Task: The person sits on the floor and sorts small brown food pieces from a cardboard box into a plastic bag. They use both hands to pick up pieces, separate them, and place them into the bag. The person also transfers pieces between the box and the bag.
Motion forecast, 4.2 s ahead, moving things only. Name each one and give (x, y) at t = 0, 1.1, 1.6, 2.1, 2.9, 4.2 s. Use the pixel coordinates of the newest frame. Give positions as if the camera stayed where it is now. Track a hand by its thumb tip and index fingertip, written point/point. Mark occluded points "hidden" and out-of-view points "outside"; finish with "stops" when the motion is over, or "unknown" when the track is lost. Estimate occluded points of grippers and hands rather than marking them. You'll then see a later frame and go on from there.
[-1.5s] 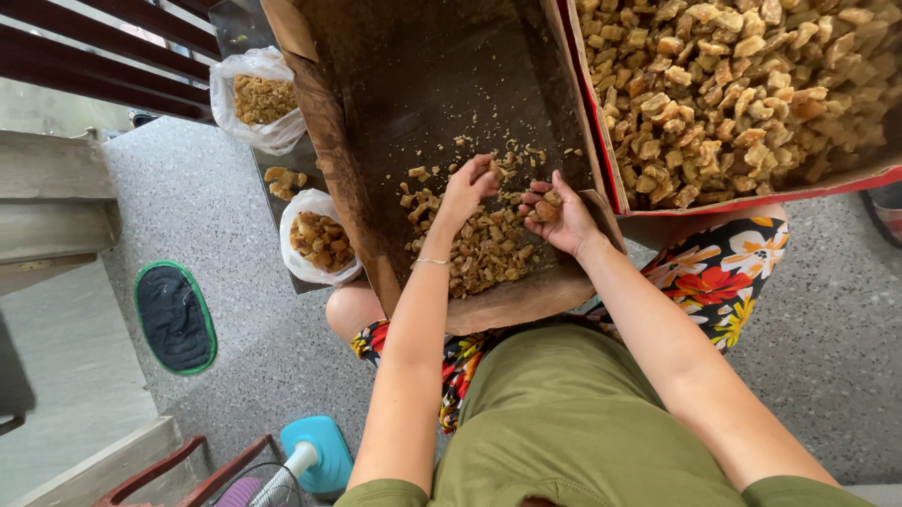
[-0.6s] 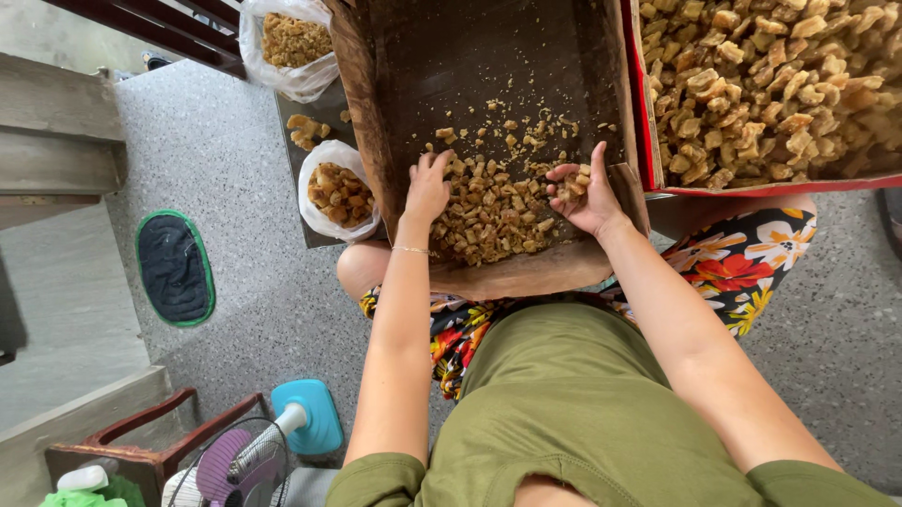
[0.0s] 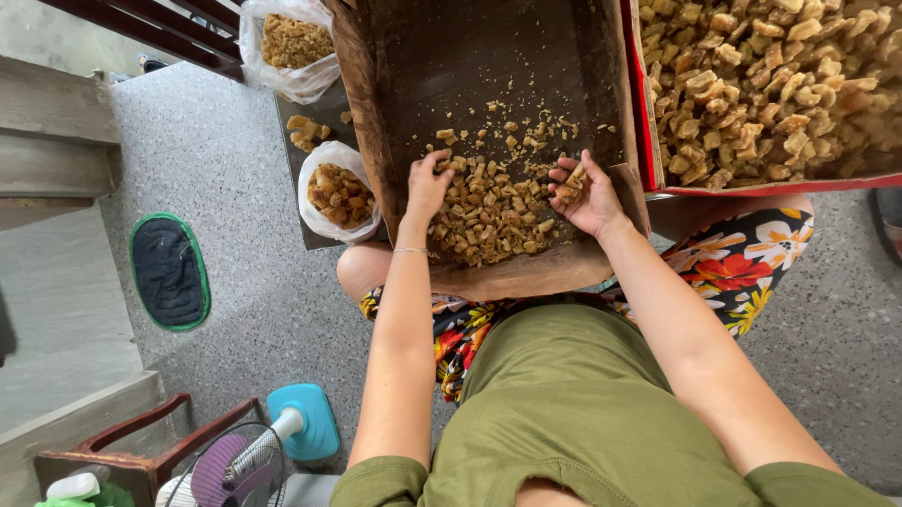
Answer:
handful of brown food pieces: (571, 186) (577, 185) (591, 156) hidden hidden hidden
left hand: (446, 172)/(442, 155) (565, 186)/(590, 164) (494, 228)/(470, 184) (509, 180)/(479, 153) (495, 212)/(477, 209) (481, 210)/(491, 186)
right hand: (587, 151)/(563, 163) (591, 154)/(554, 162) (596, 130)/(588, 131) outside (532, 203)/(547, 194) (564, 195)/(560, 186)

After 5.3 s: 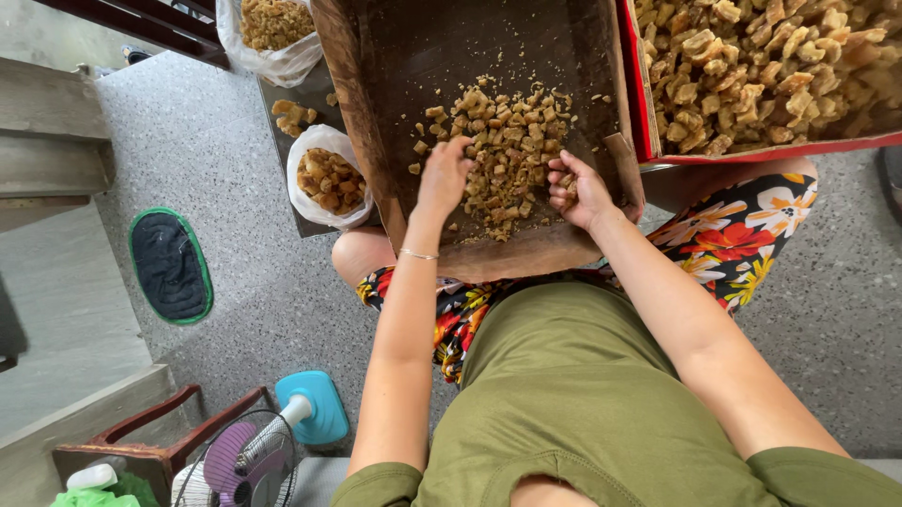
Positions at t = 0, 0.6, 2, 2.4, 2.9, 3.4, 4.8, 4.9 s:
left hand: (465, 159)/(467, 138) (471, 168)/(474, 149) (483, 204)/(477, 181) (491, 191)/(478, 174) (527, 194)/(553, 155) (486, 153)/(508, 141) (503, 221)/(493, 202) (502, 218)/(495, 195)
right hand: (565, 152)/(554, 163) (558, 148)/(536, 157) (574, 145)/(549, 157) (580, 140)/(550, 151) (567, 142)/(533, 153) (576, 140)/(542, 148) (587, 137)/(561, 143) (587, 137)/(560, 141)

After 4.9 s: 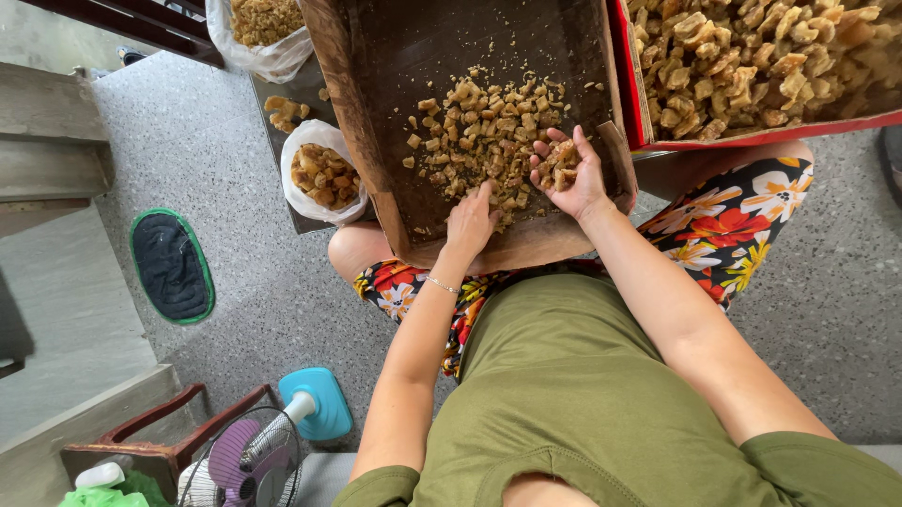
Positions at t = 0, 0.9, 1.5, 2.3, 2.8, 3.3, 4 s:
left hand: (497, 213)/(489, 190) (513, 205)/(523, 192) (528, 164)/(536, 147) (438, 187)/(421, 160) (424, 181)/(419, 165) (452, 185)/(443, 169) (474, 187)/(473, 169)

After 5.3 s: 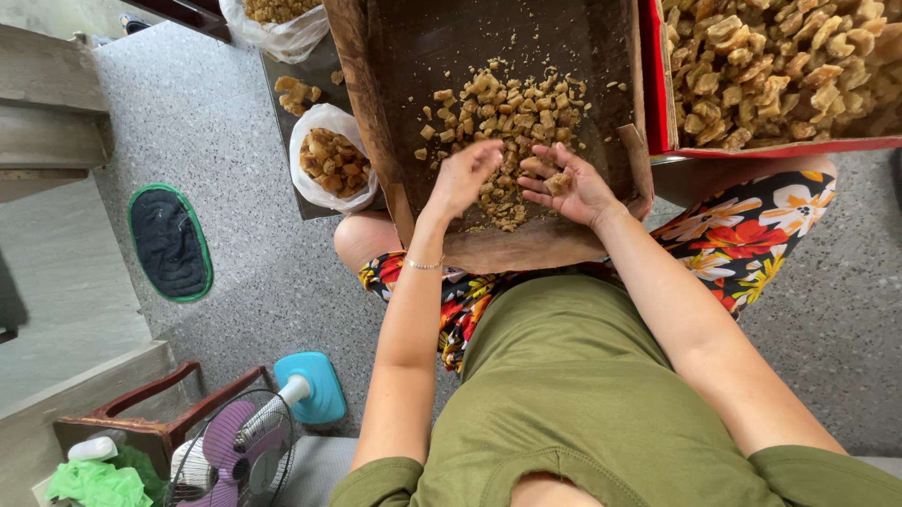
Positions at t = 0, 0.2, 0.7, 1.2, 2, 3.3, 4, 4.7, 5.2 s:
handful of brown food pieces: (555, 180) (570, 178) (569, 176) (569, 176) (561, 183) (573, 171) (572, 171) (560, 175) (560, 172)
left hand: (490, 159)/(491, 148) (477, 166)/(471, 154) (465, 189)/(464, 177) (454, 178)/(459, 174) (506, 189)/(506, 175) (485, 169)/(489, 157) (501, 162)/(503, 150) (525, 165)/(538, 143) (540, 190)/(539, 174)
right hand: (563, 148)/(542, 153) (567, 145)/(553, 153) (567, 147)/(556, 153) (568, 149)/(557, 154) (564, 147)/(547, 157) (578, 143)/(564, 147) (579, 144)/(564, 146) (575, 139)/(548, 147) (579, 138)/(547, 145)

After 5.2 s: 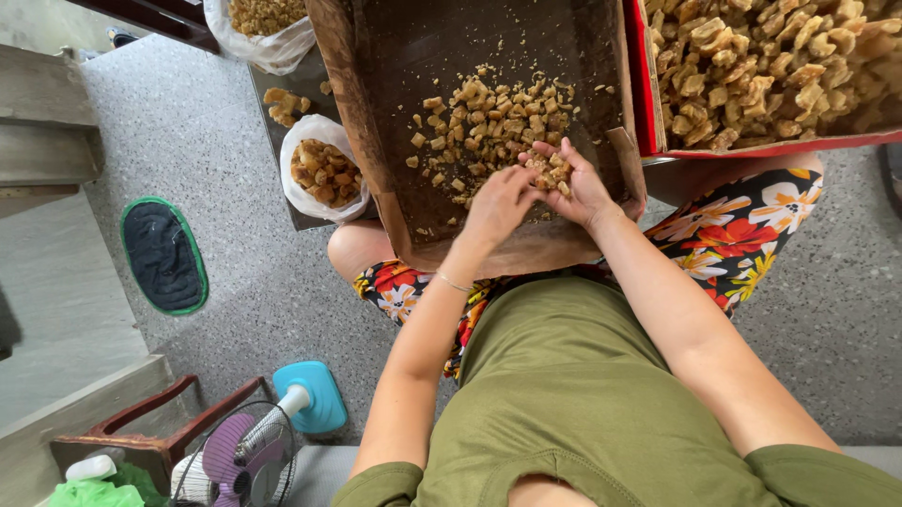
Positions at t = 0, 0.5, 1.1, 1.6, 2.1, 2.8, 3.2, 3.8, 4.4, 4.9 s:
handful of brown food pieces: (551, 172) (554, 168) (558, 171) (552, 171) (553, 172) (551, 176) (557, 171) (562, 169) (632, 99) hidden
left hand: (531, 191)/(530, 174) (509, 185)/(513, 175) (413, 151)/(411, 132) (416, 141)/(411, 137) (453, 155)/(453, 136) (498, 152)/(501, 130) (478, 154)/(463, 129) (542, 171)/(549, 147) (481, 206)/(477, 188) (517, 160)/(527, 148)
right hand: (568, 137)/(537, 145) (575, 133)/(543, 142) (573, 135)/(547, 151) (566, 138)/(544, 151) (570, 138)/(545, 149) (567, 141)/(541, 153) (570, 140)/(548, 149) (582, 132)/(543, 142) (659, 52)/(637, 68) outside

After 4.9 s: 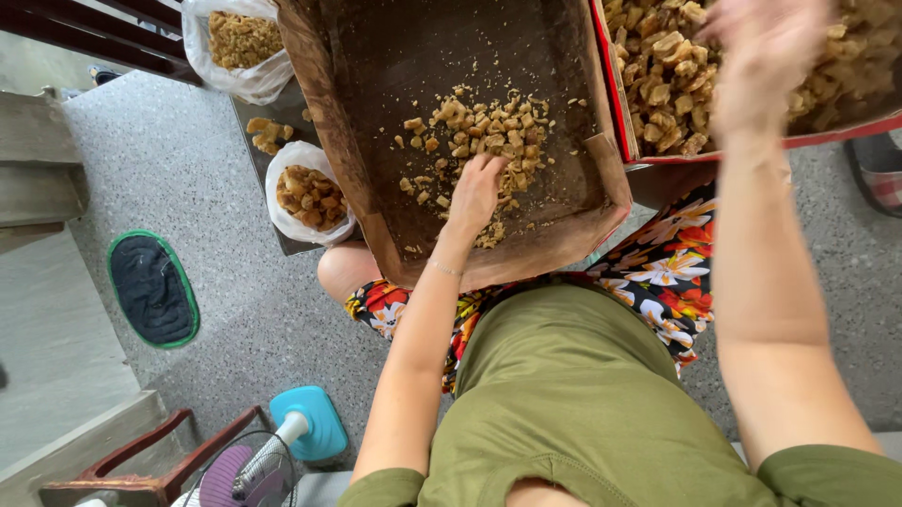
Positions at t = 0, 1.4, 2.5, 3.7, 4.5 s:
left hand: (495, 174)/(503, 161) (486, 180)/(482, 171) (420, 182)/(407, 161) (420, 172)/(411, 174) (507, 178)/(515, 161)
right hand: outside (531, 183)/(534, 170) (539, 151)/(535, 138) (476, 196)/(469, 190) (527, 143)/(501, 151)

